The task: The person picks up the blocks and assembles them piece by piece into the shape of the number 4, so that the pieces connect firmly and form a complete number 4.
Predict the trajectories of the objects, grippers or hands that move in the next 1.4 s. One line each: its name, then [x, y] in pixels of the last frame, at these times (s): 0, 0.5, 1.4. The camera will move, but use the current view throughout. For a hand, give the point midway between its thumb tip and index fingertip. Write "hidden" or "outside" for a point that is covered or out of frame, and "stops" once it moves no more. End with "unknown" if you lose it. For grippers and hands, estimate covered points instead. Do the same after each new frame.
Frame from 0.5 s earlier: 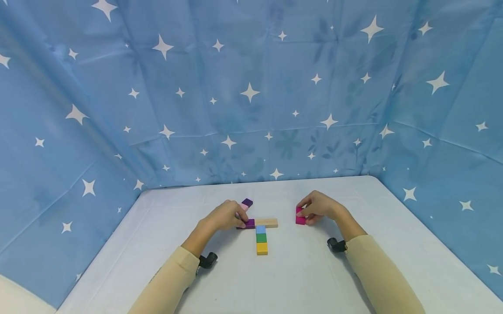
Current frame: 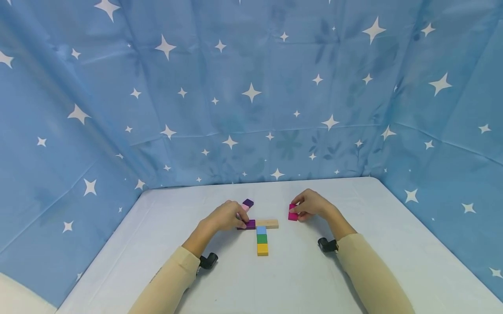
magenta block: [293, 212] [279, 210] [264, 213]
right hand: [294, 209] [281, 207] [264, 210]

